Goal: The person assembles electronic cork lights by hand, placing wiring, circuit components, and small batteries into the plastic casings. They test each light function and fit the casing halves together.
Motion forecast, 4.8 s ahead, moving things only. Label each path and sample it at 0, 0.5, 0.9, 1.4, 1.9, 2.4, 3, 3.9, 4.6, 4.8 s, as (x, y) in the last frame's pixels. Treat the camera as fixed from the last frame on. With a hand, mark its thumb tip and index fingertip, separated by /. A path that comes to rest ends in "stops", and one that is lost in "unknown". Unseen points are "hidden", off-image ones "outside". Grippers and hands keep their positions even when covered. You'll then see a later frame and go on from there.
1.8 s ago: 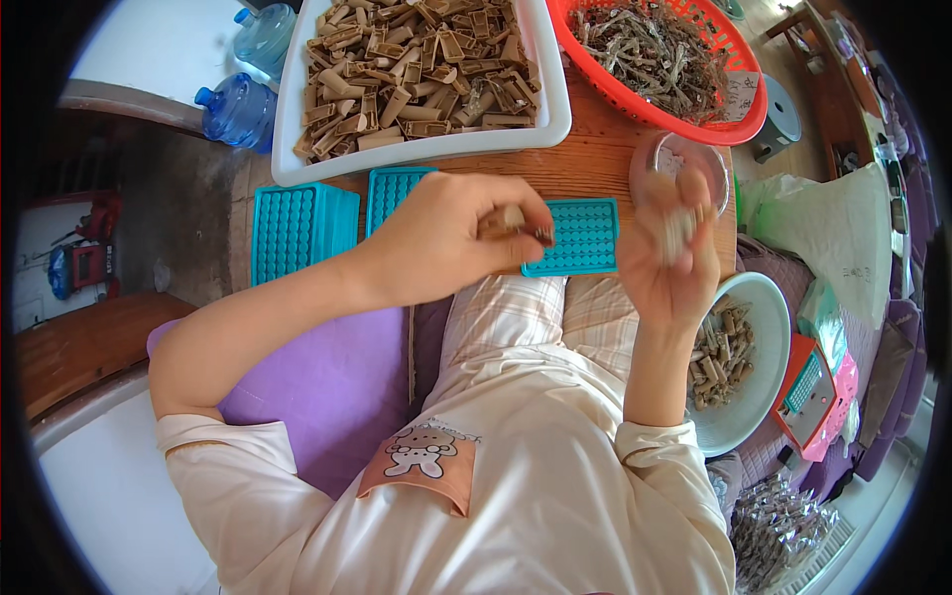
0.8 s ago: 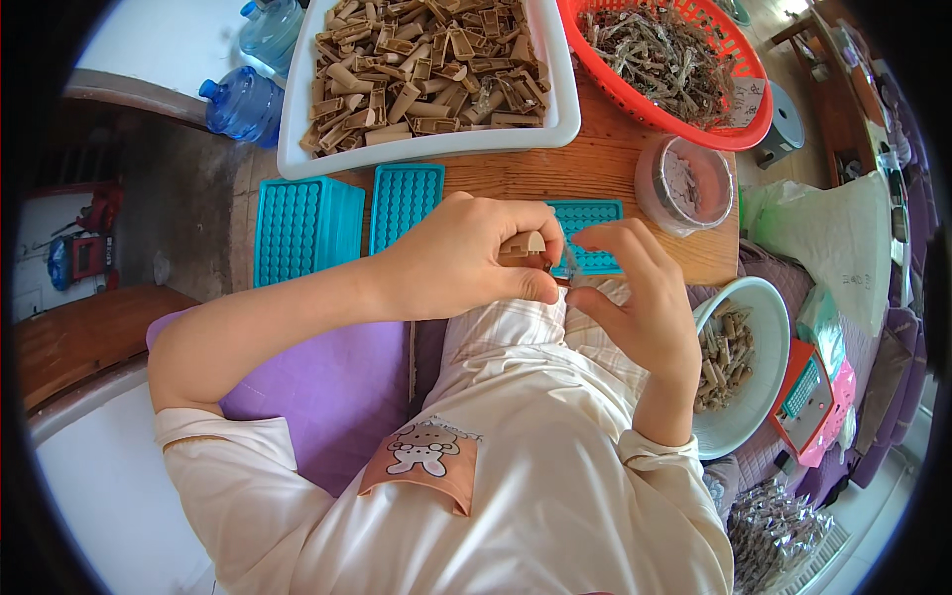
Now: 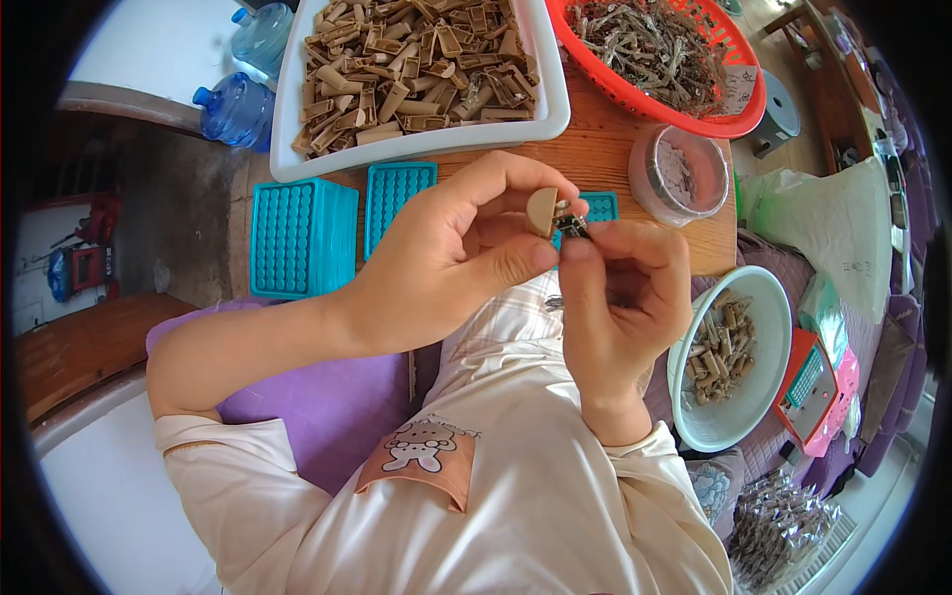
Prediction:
tan cork casing half: (541, 213) (525, 198) (507, 182) (498, 167) (495, 163) (503, 166) (518, 194) (524, 195) (511, 201) (508, 202)
LED wire bundle with circuit board: (573, 228) (543, 217) (518, 214) (518, 203) (513, 200) (519, 206) (529, 199) (530, 198) (504, 217) (504, 215)
left hand: (561, 259)/(568, 190) (546, 239)/(554, 179) (509, 167)/(524, 126) (494, 152)/(505, 107) (492, 149)/(500, 113) (504, 159)/(516, 116) (514, 218)/(534, 138) (519, 186)/(543, 148) (522, 188)/(533, 173) (517, 184)/(526, 177)
right hand: (566, 244)/(597, 237) (546, 249)/(559, 230) (533, 240)/(552, 207) (525, 235)/(561, 195) (520, 232)/(548, 217) (532, 227)/(554, 215) (551, 231)/(543, 228) (528, 235)/(560, 167) (553, 225)/(563, 194) (555, 226)/(557, 204)

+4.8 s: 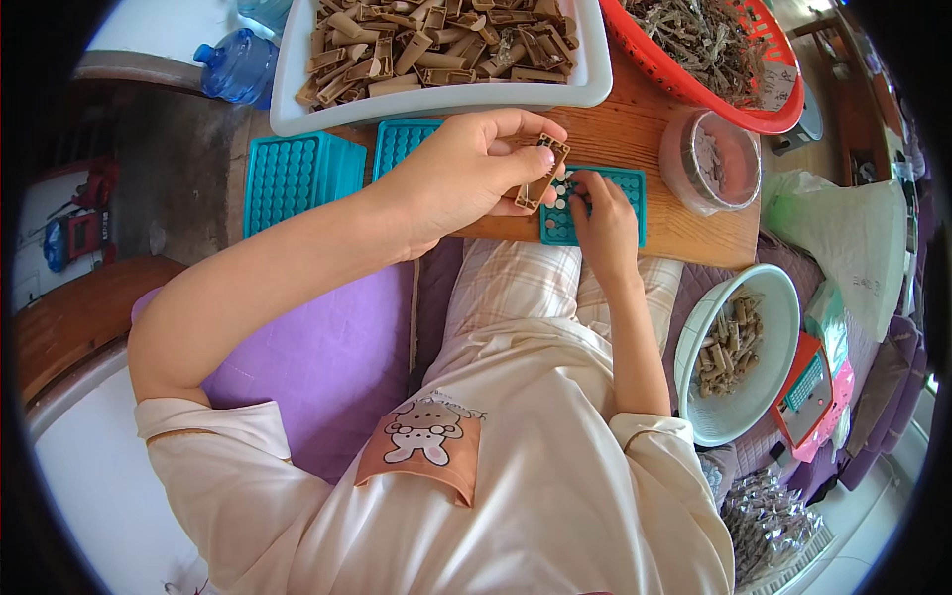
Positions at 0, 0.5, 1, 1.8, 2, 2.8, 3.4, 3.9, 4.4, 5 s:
tan cork casing half: (541, 170) (551, 193) (562, 189) (561, 194) (560, 195) (537, 189) (556, 190) (537, 220) (548, 230) (550, 225)
LED wire bundle with circuit board: (535, 183) hidden hidden hidden hidden hidden hidden hidden (509, 178) (543, 163)
silver button battery: hidden hidden hidden (615, 194) (573, 197) hidden hidden hidden hidden hidden
silver button battery: hidden hidden hidden hidden hidden hidden (577, 187) (555, 207) hidden hidden
left hand: (555, 150)/(561, 144) (569, 186)/(575, 168) (553, 201)/(576, 188) (561, 205)/(577, 190) (558, 208)/(577, 194) (547, 183)/(561, 178) (563, 200)/(573, 188) (546, 217)/(559, 213) (535, 241)/(555, 224) (567, 227)/(576, 222)
right hand: (577, 199)/(581, 176) (583, 189)/(592, 181) (580, 182)/(601, 164) (616, 201)/(646, 181) (585, 203)/(604, 192) (566, 225)/(576, 209) (592, 195)/(601, 174) (568, 214)/(570, 199) (570, 239)/(553, 170) outside

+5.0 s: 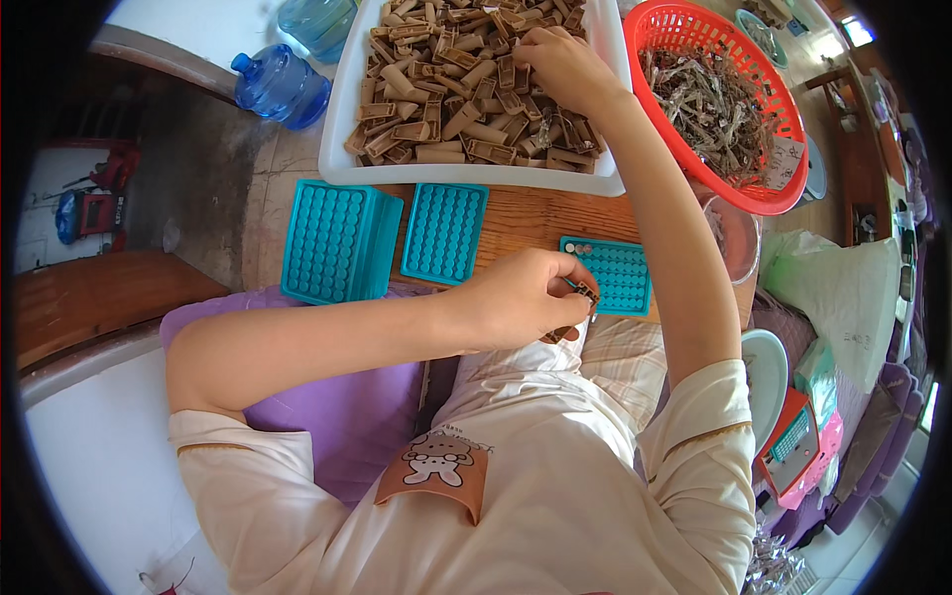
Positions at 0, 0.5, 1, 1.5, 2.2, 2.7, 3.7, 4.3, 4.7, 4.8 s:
tan cork casing half: (571, 305) (605, 260) (622, 248) (606, 241) (576, 242) (582, 267) (577, 256) (588, 272) stops
LED wire bundle with circuit board: (574, 257) (609, 254) (566, 193) (590, 192) (606, 286) (614, 259) (577, 318) (583, 335) stops
tan cork casing half: hidden (674, 122) (638, 261) (605, 257) (585, 247) (591, 273) (588, 259) (599, 276) stops
left hand: (585, 309)/(592, 303) (601, 248)/(622, 224) (626, 284)/(636, 220) (623, 288)/(619, 233) (600, 230)/(599, 234) (596, 249)/(605, 244) (582, 222)/(601, 248) (590, 236)/(612, 260) (599, 242)/(615, 254) (599, 243)/(615, 252)
right hand: (542, 61)/(524, 52) (665, 145)/(661, 115) (612, 293)/(625, 259) (570, 271)/(593, 258) (630, 275)/(622, 257) (715, 230)/(713, 228) (646, 248)/(642, 239) (638, 255)/(665, 251) (635, 261)/(667, 268) (630, 262)/(660, 271)

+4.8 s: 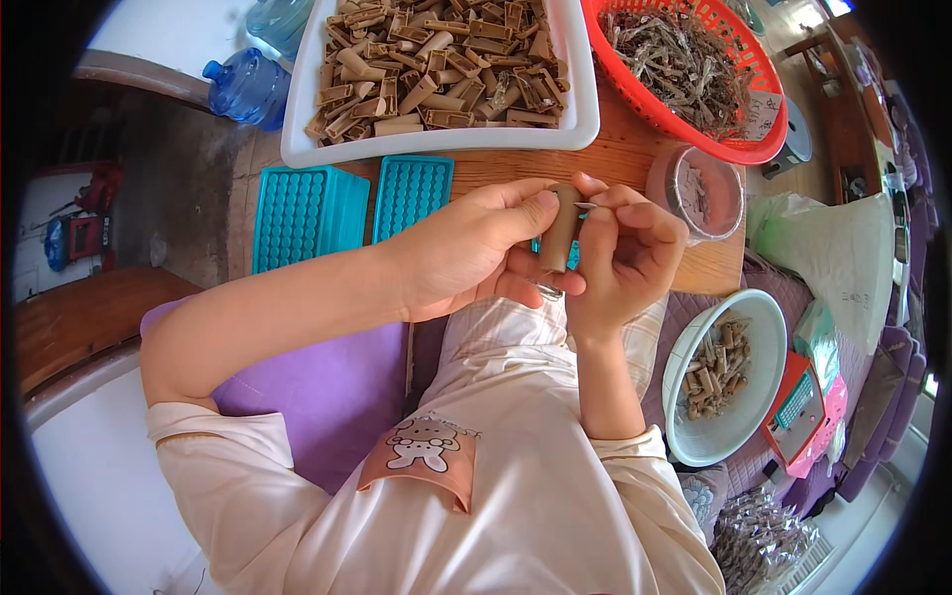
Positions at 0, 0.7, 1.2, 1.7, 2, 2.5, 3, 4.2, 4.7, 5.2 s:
tan cork casing half: (555, 226) (549, 230) (600, 267) (605, 365) (615, 316) hidden hidden hidden hidden hidden
LED wire bundle with circuit board: (549, 290) hidden hidden (651, 294) (670, 287) hidden hidden hidden hidden hidden
tan cork casing half: (567, 229) (561, 234) (610, 269) (606, 354) (620, 307) hidden hidden hidden hidden hidden
LED wire bundle with circuit board: hidden hidden hidden hidden hidden hidden hidden (581, 266) (574, 331) (573, 284)
tan cork casing half: hidden hidden hidden hidden hidden hidden hidden (537, 49) (605, 271) (589, 263)
left hand: (554, 186)/(579, 201) (562, 195)/(581, 206) (579, 304)/(621, 284) (561, 390)/(600, 318) (542, 337)/(585, 286) (496, 114)/(504, 95) (519, 67)/(522, 48) (519, 286)/(504, 271) (577, 341)/(579, 314) (580, 297)/(552, 266)
right hand: (594, 208)/(628, 212) (594, 211)/(603, 209) (660, 235)/(595, 238) (626, 367)/(602, 339) (635, 317)/(637, 294) (736, 340)/(728, 327) (748, 197)/(749, 183) (562, 55)/(565, 45) (624, 267)/(618, 264) (606, 273)/(588, 269)

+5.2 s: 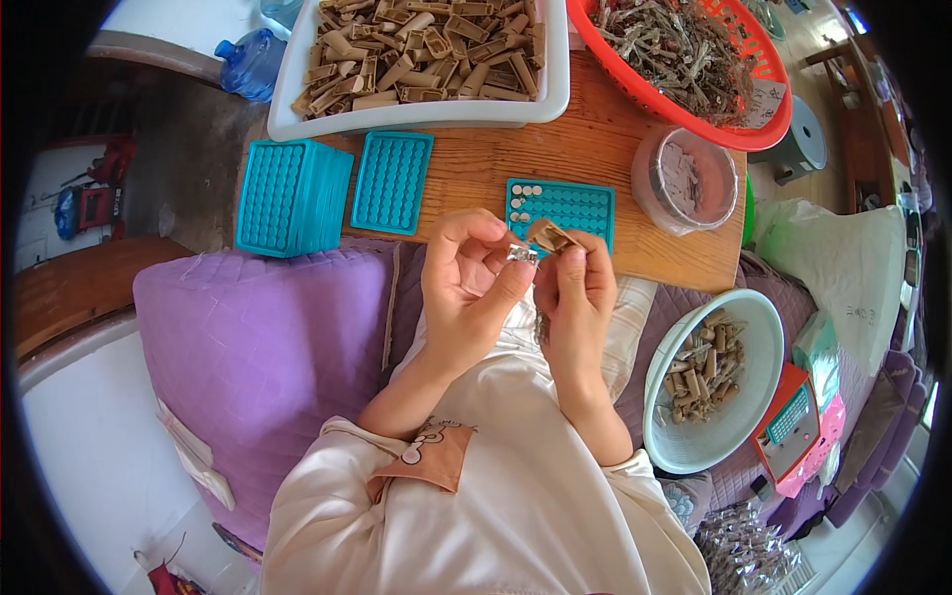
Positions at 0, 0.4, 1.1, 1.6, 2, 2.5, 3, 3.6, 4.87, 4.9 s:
LED wire bundle with circuit board: (522, 254) (519, 246) (513, 334) (510, 244) (515, 248) (517, 249) (494, 272) (471, 295) hidden hidden
tan cork casing half: (552, 238) (535, 244) (518, 273) (507, 243) (507, 240) (511, 247) (504, 253) (475, 258) (496, 278) (496, 276)
left hand: (531, 270)/(499, 234) (516, 257)/(489, 216) (518, 284)/(544, 260) (519, 257)/(526, 228) (497, 240)/(512, 212) (516, 258)/(513, 218) (510, 258)/(513, 234) (469, 246)/(485, 227) (499, 268)/(511, 247) (499, 266)/(511, 246)
right hand: (569, 250)/(551, 245) (531, 268)/(525, 255) (531, 275)/(504, 297) (548, 277)/(549, 260) (536, 269)/(542, 250) (528, 264)/(545, 230) (508, 268)/(509, 247) (546, 193)/(542, 181) (518, 277)/(512, 255) (518, 278)/(512, 254)

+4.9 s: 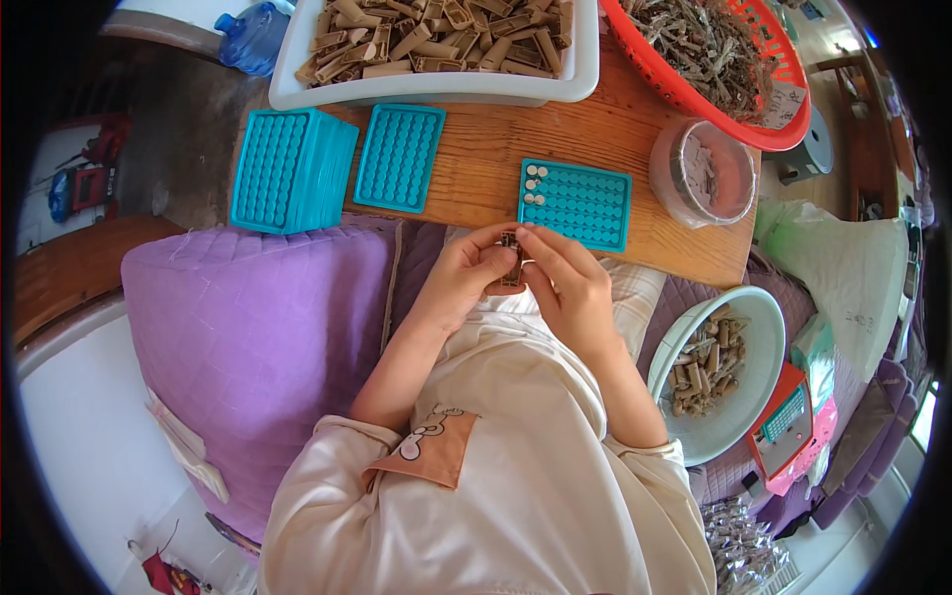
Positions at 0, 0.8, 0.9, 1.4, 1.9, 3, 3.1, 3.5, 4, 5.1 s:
tan cork casing half: (509, 260) (508, 260) (514, 262) (492, 262) (493, 256) (532, 286) (531, 291) (532, 328) (493, 288) (522, 242)
silver button battery: (540, 199) (539, 233) (525, 250) hidden hidden hidden hidden hidden hidden hidden
silver button battery: (530, 198) (530, 198) (530, 198) (530, 198) hidden (542, 279) (539, 282) hidden hidden hidden
left hand: (512, 250)/(524, 229) (513, 257)/(521, 230) (517, 261)/(524, 231) (495, 247)/(513, 241) (495, 242)/(512, 231) (535, 289)/(547, 266) (536, 296)/(547, 276) (529, 338)/(548, 318) (494, 287)/(516, 276) (522, 260)/(523, 208)
right hand: (532, 263)/(529, 237) (549, 237)/(551, 221) (537, 255)/(539, 238) (553, 213)/(556, 192) (560, 206)/(566, 190) (556, 287)/(557, 279) (556, 292)/(555, 278) (542, 326)/(531, 288) (501, 11)/(491, 8) (553, 276)/(559, 246)

